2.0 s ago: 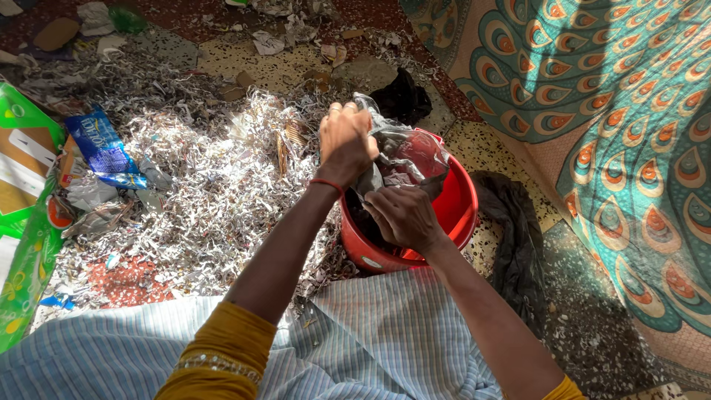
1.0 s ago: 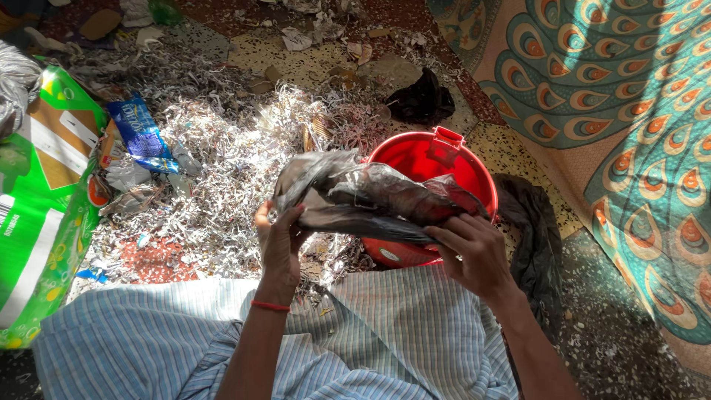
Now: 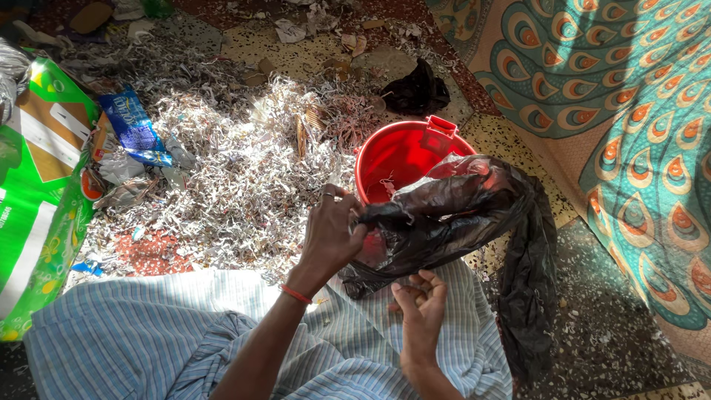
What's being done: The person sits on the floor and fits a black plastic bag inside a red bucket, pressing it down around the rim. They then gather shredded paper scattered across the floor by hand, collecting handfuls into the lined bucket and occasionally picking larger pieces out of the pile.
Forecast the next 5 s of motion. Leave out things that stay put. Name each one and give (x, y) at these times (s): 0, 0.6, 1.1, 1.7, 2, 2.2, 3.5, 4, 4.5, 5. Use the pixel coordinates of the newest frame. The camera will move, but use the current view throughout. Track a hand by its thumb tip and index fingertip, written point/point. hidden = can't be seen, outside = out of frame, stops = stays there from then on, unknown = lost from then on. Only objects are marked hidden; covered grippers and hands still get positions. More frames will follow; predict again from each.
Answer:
black plastic bin liner: (444, 220) (399, 210) (431, 204) (430, 194) (419, 185) (413, 188) (418, 194) stops
left hand: (374, 226)/(358, 212) (308, 156)/(287, 130) (311, 185)/(303, 162) (358, 169)/(344, 173) (319, 158)/(317, 158) (314, 170)/(309, 168) (383, 272)/(379, 255) (396, 183)/(379, 143) (407, 173)/(379, 124) (418, 154)/(397, 119)
right hand: (396, 284)/(418, 272) (457, 266)/(450, 262) (537, 209)/(533, 212) (531, 170)/(523, 168) (519, 159)/(515, 156) (512, 155)/(526, 157) (422, 293)/(426, 293) (515, 209)/(501, 211) (490, 206)/(486, 204) (470, 206)/(469, 189)

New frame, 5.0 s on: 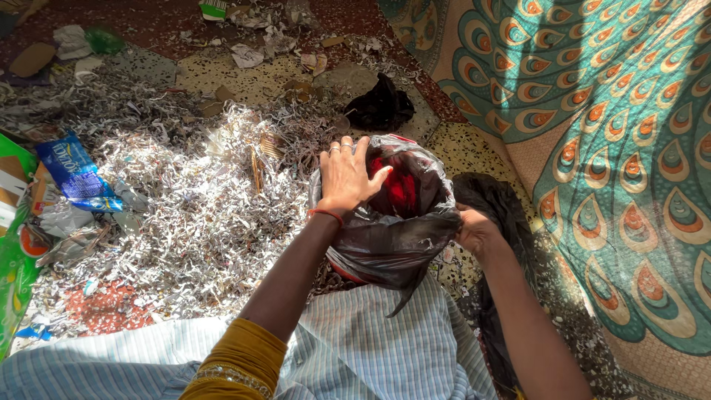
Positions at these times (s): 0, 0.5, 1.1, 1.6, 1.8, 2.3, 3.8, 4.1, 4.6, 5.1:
black plastic bin liner: (394, 211) (400, 213) (391, 220) (389, 221) (388, 224) (385, 224) (391, 221) stops
left hand: (387, 171)/(362, 138) (395, 176)/(380, 138) (404, 171)/(382, 144) (400, 147)/(391, 141) (401, 146)/(390, 147) (396, 162)/(394, 151) (405, 184)/(400, 150) (397, 169)/(387, 136) (388, 172)/(395, 138) (404, 166)/(398, 155)
right hand: (446, 217)/(444, 200) (458, 148)/(447, 153) (432, 156)/(430, 148) (413, 144)/(418, 141) (406, 145)/(408, 141) (404, 152)/(404, 125) (420, 136)/(417, 136) (401, 152)/(399, 146) (400, 162)/(401, 158) (432, 135)/(427, 128)

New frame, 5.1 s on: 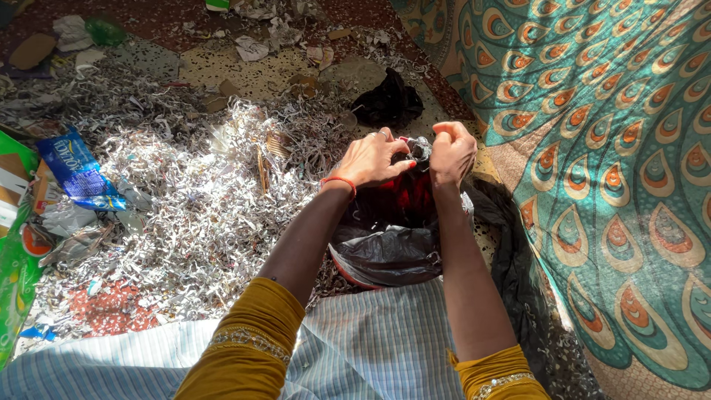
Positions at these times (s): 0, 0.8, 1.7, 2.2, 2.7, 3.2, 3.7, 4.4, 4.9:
left hand: (412, 166)/(406, 154) (403, 168)/(404, 127) (404, 165)/(405, 151) (403, 160)/(403, 141) (398, 169)/(405, 149) (394, 150)/(391, 124) (380, 127)/(358, 151) (348, 157)/(342, 171) (357, 141)/(349, 146)
right hand: (441, 134)/(436, 127) (418, 147)/(414, 146) (425, 160)/(424, 152) (416, 147)/(423, 143) (412, 149)/(413, 150) (404, 169)/(409, 158) (412, 147)/(409, 145) (402, 149)/(401, 139) (403, 150)/(401, 140)

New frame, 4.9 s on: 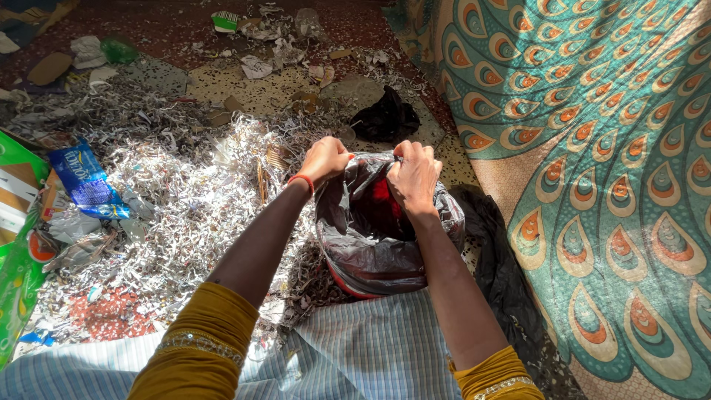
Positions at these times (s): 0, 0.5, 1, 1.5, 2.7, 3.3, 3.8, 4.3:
left hand: (355, 155)/(347, 160) (338, 150)/(328, 154) (362, 150)/(356, 147) (357, 156)/(352, 153) (337, 263)/(345, 270) (318, 218)/(305, 214) (387, 192)/(375, 160) (378, 200)/(380, 165)
right hand: (400, 164)/(398, 154) (399, 164)/(397, 154) (377, 158)/(377, 142) (387, 157)/(387, 152) (405, 157)/(401, 152) (410, 159)/(406, 157) (404, 161)/(403, 161) (394, 171)/(403, 170)

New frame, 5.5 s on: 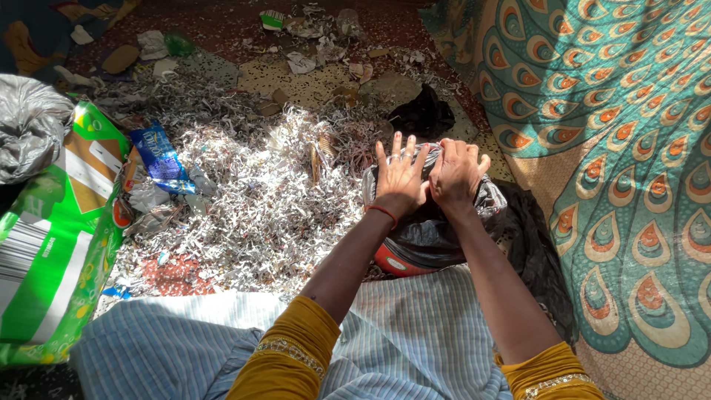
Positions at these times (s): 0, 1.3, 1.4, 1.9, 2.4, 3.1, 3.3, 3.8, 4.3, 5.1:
corrugated cardboard scrap with white paper: hidden hidden hidden (309, 227) (300, 240) (300, 240) (303, 238) (314, 248) (316, 258) (301, 250)
small corrugated cardboard scrap: hidden hidden hidden hidden (317, 227) (323, 229) (326, 231) (327, 243) (337, 259) (364, 243)
left hand: (427, 185)/(424, 146) (313, 201)/(311, 174) (314, 213)/(309, 184) (290, 241)/(303, 230) (309, 268)/(301, 241) (320, 257)/(291, 212) (325, 251)/(301, 217) (326, 271)/(313, 241) (305, 267)/(313, 234) (296, 260)/(295, 226)
right hand: (439, 160)/(443, 143) (322, 181)/(335, 144) (327, 186)/(330, 158) (347, 269)/(339, 246) (346, 268)/(342, 252) (348, 258)/(340, 238) (340, 262)/(344, 227) (333, 267)/(337, 232) (339, 263)/(341, 250) (361, 254)/(373, 238)

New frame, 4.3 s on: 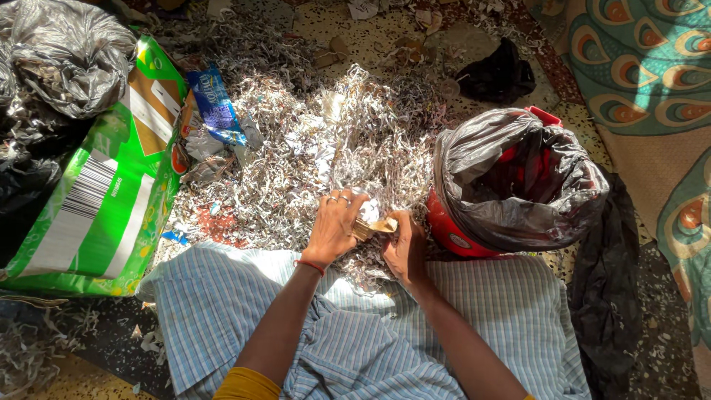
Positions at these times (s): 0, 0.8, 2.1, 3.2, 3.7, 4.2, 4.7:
corrugated cardboard scrap with white paper: (362, 222) (348, 213) (356, 231) (316, 103) outside outside (499, 131)
small corrugated cardboard scrap: (384, 226) (416, 213) (390, 217) (396, 74) hidden hidden hidden
handful of shredded paper: (375, 239) (375, 239) (370, 232) (360, 114) outside outside (540, 154)
left hand: (349, 230)/(361, 197) (341, 222)/(345, 188) (359, 249)/(361, 204) (349, 107)/(309, 61) outside (649, 20)/outside (501, 166)/(491, 144)
right hand: (385, 230)/(389, 217) (412, 224)/(426, 208) (394, 243)/(398, 209) (399, 91)/(383, 83) outside outside (535, 145)/(541, 120)

